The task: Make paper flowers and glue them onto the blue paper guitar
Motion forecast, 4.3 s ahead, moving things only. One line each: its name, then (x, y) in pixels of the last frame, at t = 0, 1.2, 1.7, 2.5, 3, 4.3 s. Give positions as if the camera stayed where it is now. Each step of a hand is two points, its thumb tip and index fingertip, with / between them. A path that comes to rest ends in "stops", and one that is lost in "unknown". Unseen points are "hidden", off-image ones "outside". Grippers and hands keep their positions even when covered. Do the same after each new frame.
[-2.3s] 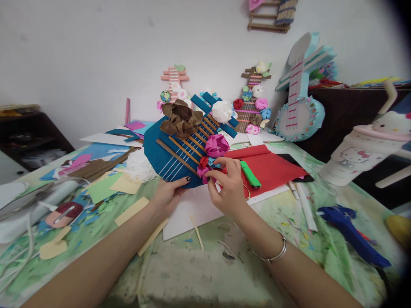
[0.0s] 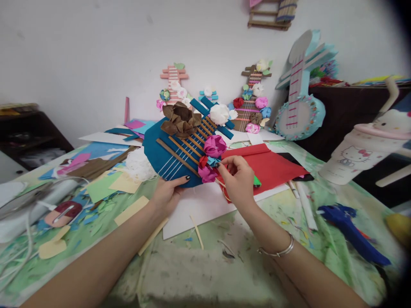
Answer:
left hand: (189, 177)/(174, 159) (181, 174)/(180, 161) (183, 175)/(181, 161) (186, 175)/(176, 157) stops
right hand: (222, 166)/(222, 168) (216, 169)/(215, 165) (215, 171)/(216, 160) (219, 171)/(220, 160) (227, 168)/(222, 161) (218, 171)/(223, 165)

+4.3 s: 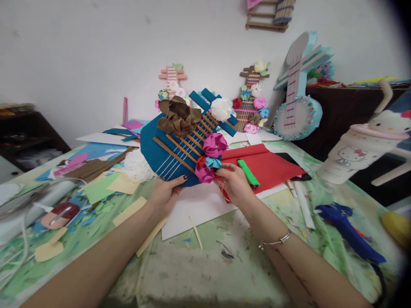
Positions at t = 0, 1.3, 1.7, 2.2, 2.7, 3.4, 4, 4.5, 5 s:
dark blue paper guitar with flowers: (182, 145) (185, 145) (185, 145) (186, 145) (182, 145) (182, 144) (187, 144) (185, 156) (195, 166)
left hand: (187, 176)/(171, 156) (188, 176)/(172, 156) (189, 176)/(172, 155) (190, 177)/(173, 156) (187, 176)/(171, 156) (186, 176)/(170, 156) (190, 177)/(172, 155) (180, 173)/(176, 160) (175, 173)/(179, 168)
right hand: (216, 171)/(221, 165) (218, 170)/(224, 162) (220, 171)/(224, 163) (222, 172)/(223, 167) (218, 169)/(225, 167) (216, 172)/(216, 171) (219, 173)/(224, 167) (234, 155)/(234, 160) (215, 170)/(216, 163)

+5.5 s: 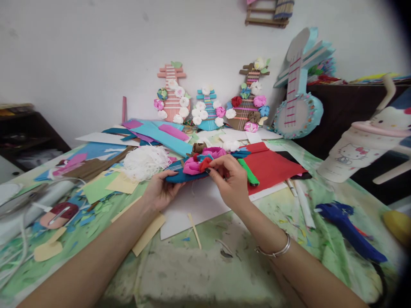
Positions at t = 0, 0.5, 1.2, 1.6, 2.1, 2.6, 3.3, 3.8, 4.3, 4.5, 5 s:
dark blue paper guitar with flowers: (196, 167) (197, 168) (189, 155) (168, 143) (170, 142) (169, 142) (170, 143) (171, 143) (171, 143) (174, 144) (187, 139)
left hand: (177, 174)/(181, 168) (178, 175)/(182, 168) (182, 174)/(183, 164) (179, 173)/(174, 159) (180, 173)/(172, 157) (178, 174)/(173, 158) (177, 174)/(172, 160) (179, 174)/(174, 160) (180, 174)/(175, 159) (184, 175)/(181, 162) (185, 175)/(182, 160)
right hand: (212, 169)/(210, 170) (216, 168)/(215, 170) (211, 169)/(213, 172) (218, 167)/(223, 166) (211, 177)/(214, 172) (211, 173)/(214, 176) (212, 174)/(212, 175) (208, 174)/(213, 177) unknown

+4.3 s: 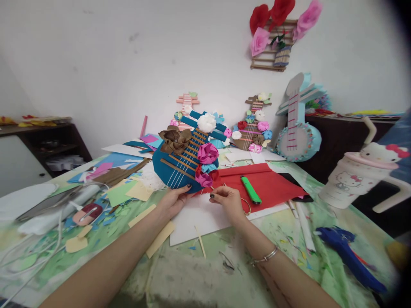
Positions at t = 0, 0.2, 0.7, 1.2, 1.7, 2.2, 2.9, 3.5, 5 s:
dark blue paper guitar with flowers: (185, 159) (188, 161) (200, 157) (200, 162) (197, 159) (196, 159) (195, 159) (186, 153) hidden
left hand: (191, 187)/(186, 173) (194, 188)/(192, 176) (195, 188)/(193, 175) (186, 184)/(183, 175) (184, 184)/(181, 173) (184, 184)/(181, 174) (184, 183)/(181, 174) (178, 175)/(174, 168) unknown

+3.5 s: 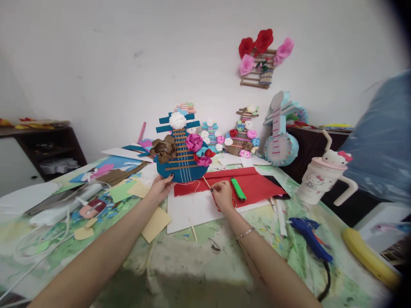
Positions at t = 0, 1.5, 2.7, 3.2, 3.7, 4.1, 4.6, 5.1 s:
dark blue paper guitar with flowers: (182, 157) hidden (209, 141) stops
green utility knife: (238, 190) (238, 190) (238, 190) (238, 190) (238, 190) (236, 185) (241, 183) (252, 180)
bundle of white string: (149, 174) (149, 174) (149, 174) (149, 174) (149, 174) (156, 172) (152, 175) (155, 164)
right hand: (214, 190)/(211, 189) (196, 200)/(206, 201) (227, 194)/(223, 194) (234, 200)/(233, 201) (233, 186)/(233, 189) (235, 185)/(236, 183) (240, 182)/(243, 179) (246, 179)/(248, 183)

